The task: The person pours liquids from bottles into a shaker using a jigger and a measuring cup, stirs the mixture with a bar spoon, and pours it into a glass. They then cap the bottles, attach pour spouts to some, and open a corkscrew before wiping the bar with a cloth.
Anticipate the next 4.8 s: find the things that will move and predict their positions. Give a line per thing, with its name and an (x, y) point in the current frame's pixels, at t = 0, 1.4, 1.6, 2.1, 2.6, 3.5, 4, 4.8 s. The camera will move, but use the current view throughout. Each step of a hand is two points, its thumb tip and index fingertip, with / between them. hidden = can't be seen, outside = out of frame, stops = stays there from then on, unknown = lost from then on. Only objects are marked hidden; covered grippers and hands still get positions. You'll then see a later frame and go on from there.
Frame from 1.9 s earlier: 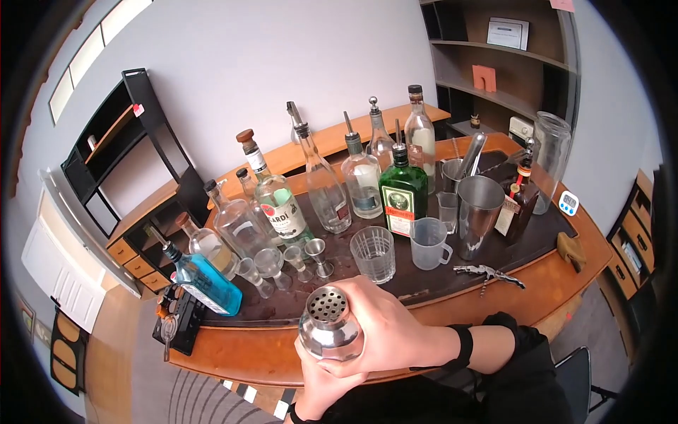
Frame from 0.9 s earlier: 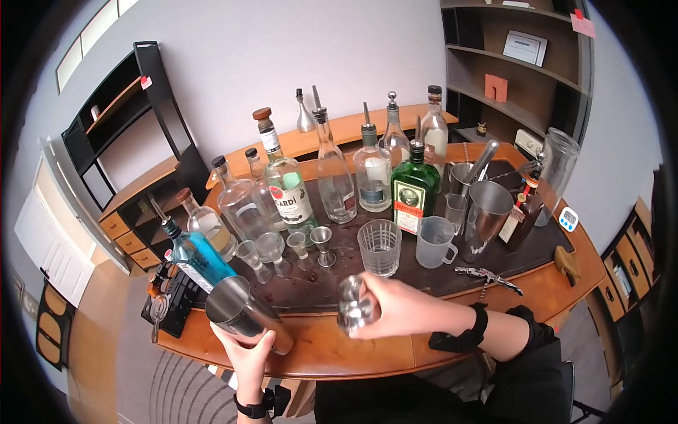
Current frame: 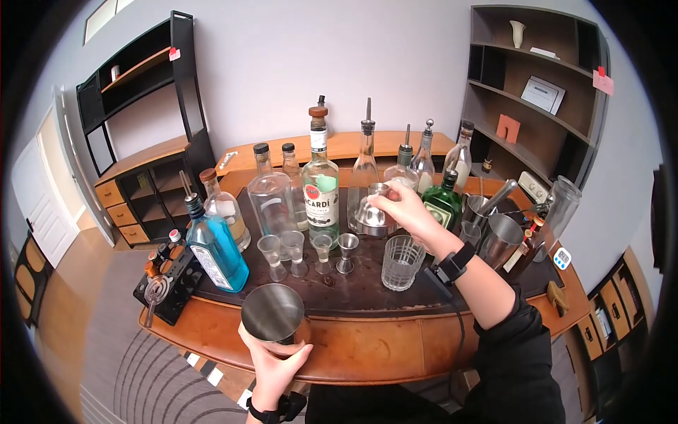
steel cocktail shaker body: (276, 320) (313, 320) (350, 311) (358, 314) stops
steel shaker strainer lid: (374, 213) (372, 248) stops
clear plastic jigger: (273, 258) (273, 258) (273, 258) (273, 258) (274, 258) (270, 267) (271, 271) (262, 260)
left hand: (308, 347)/(248, 308) (340, 350)/(283, 311) (372, 346)/(322, 301) (262, 273)/(253, 260) (282, 261)/(273, 252) (275, 270)/(270, 261) (282, 288)/(265, 272) (270, 288)/(277, 271)
right hand: (371, 195)/(372, 196) (382, 300)/(377, 300) (397, 317)/(390, 318) (418, 298)/(414, 299) (417, 290)/(411, 292) (397, 286)/(379, 280) (307, 269)/(298, 270) (304, 272)/(286, 256)

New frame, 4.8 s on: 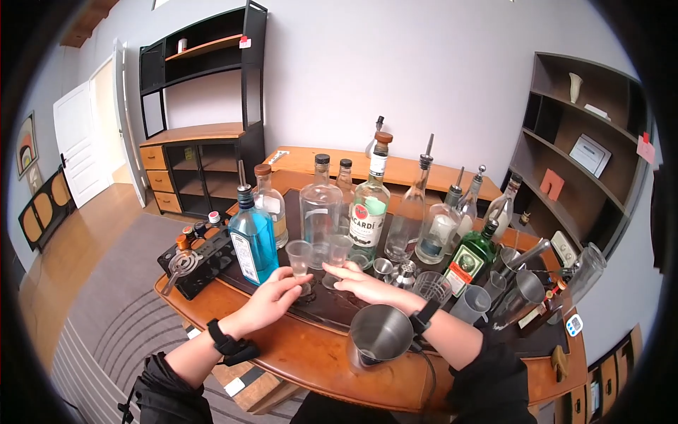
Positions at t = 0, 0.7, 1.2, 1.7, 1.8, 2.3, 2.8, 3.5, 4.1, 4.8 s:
clear plastic jigger: (300, 264) (337, 304) (349, 298) (308, 269) (303, 273) (298, 264) (300, 257) stops
wide clear plastic jigger: (336, 260) (426, 306) (434, 301) (412, 268) (396, 269) (344, 281) (326, 263) stops
small clear plastic jigger: (358, 262) (358, 262) (358, 262) (358, 262) (358, 262) (358, 262) (358, 262) (356, 267) (359, 245) (357, 298)
steel jigger: (381, 270) (381, 270) (381, 270) (381, 270) (381, 270) (381, 270) (381, 270) (378, 272) (415, 257) (432, 301)
left hand: (299, 292)/(310, 278) (299, 330)/(318, 320) (300, 307)/(320, 287) (302, 297)/(313, 282) (303, 300)/(311, 287) (309, 288)/(309, 276) (302, 294)/(300, 287) (362, 293)/(364, 280) (362, 275)/(372, 256) (320, 299)/(336, 281)
right hand: (336, 286)/(322, 266) (446, 334)/(437, 321) (455, 318)/(453, 298) (415, 294)/(395, 280) (402, 287)/(379, 278) (350, 285)/(333, 287) (329, 294)/(316, 285) (361, 303)/(363, 283) (411, 282)/(401, 259) (446, 320)/(445, 302)

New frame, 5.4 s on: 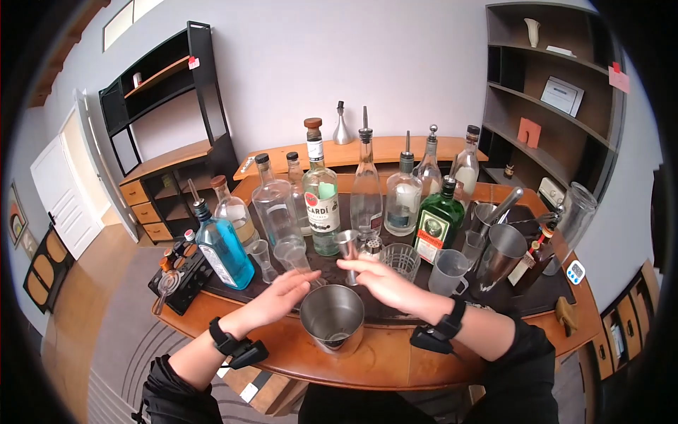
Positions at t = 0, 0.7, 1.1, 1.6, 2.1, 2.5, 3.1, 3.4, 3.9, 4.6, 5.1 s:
steel jigger: (350, 254) (335, 258) stops
steel muddler with black tip: (503, 206) (503, 206) (503, 206) (503, 206) (503, 206) (503, 206) (502, 203) (531, 158) (541, 210) (508, 226) (509, 229)
left hand: (308, 286)/(321, 274) (316, 280)/(319, 273) (311, 268)/(323, 273) (259, 247)/(292, 263) (246, 250)/(273, 260) (248, 248)/(271, 257) (247, 245)/(269, 253) stops
right hand: (357, 277)/(336, 264) (337, 288)/(327, 272) (399, 330)/(384, 324) (523, 285)/(528, 262) (505, 301)/(507, 294) (525, 198)/(526, 191) (503, 197)/(502, 195) (551, 142)/(547, 141) (556, 184)/(553, 187) (503, 221)/(507, 225) (505, 227)/(505, 229)

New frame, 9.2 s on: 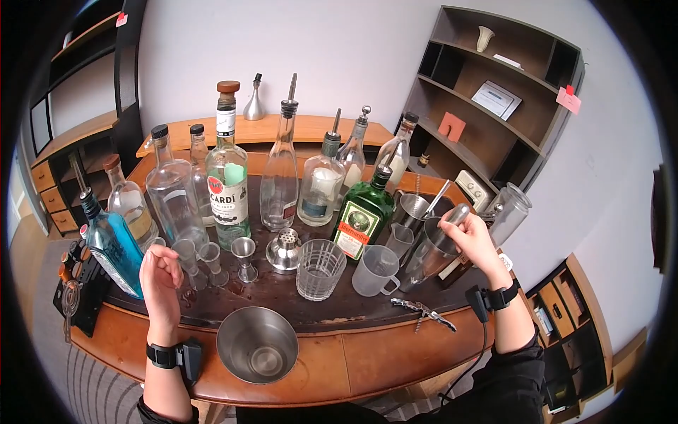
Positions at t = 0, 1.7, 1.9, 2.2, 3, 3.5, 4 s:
steel muddler with black tip: (447, 227) (457, 222) (471, 217) (491, 213) (450, 185) (430, 195) (432, 205)
right hand: (444, 224)/(443, 224) (455, 219)/(455, 221) (477, 204)/(475, 206) (514, 190)/(509, 191) (464, 177)/(463, 171) (435, 188)/(431, 185) (440, 203)/(444, 184)

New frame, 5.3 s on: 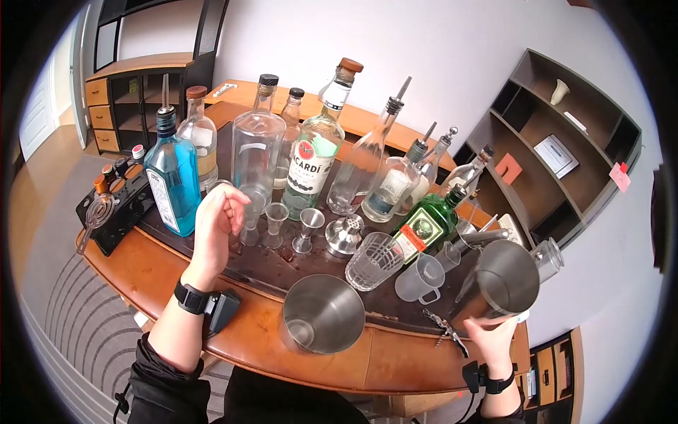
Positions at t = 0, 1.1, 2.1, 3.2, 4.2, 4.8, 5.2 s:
steel cocktail shaker body: (322, 315) (322, 315) (322, 315) (322, 315) (322, 315) (322, 315) (300, 305)
tall steel mixing tin: (496, 286) (414, 294) (500, 295) (477, 273) stops
left hand: (221, 190)/(244, 202) (216, 187)/(241, 201) (216, 186)/(240, 202) (218, 188)/(239, 201) (183, 188)/(206, 202) (300, 369)/(278, 238) (316, 361)/(299, 314)
right hand: (462, 327)/(494, 288) (424, 311)/(446, 267) (484, 308)/(511, 292) (481, 322)/(510, 295) (462, 276)/(445, 284) (453, 277)/(438, 286) (470, 277)/(457, 277)

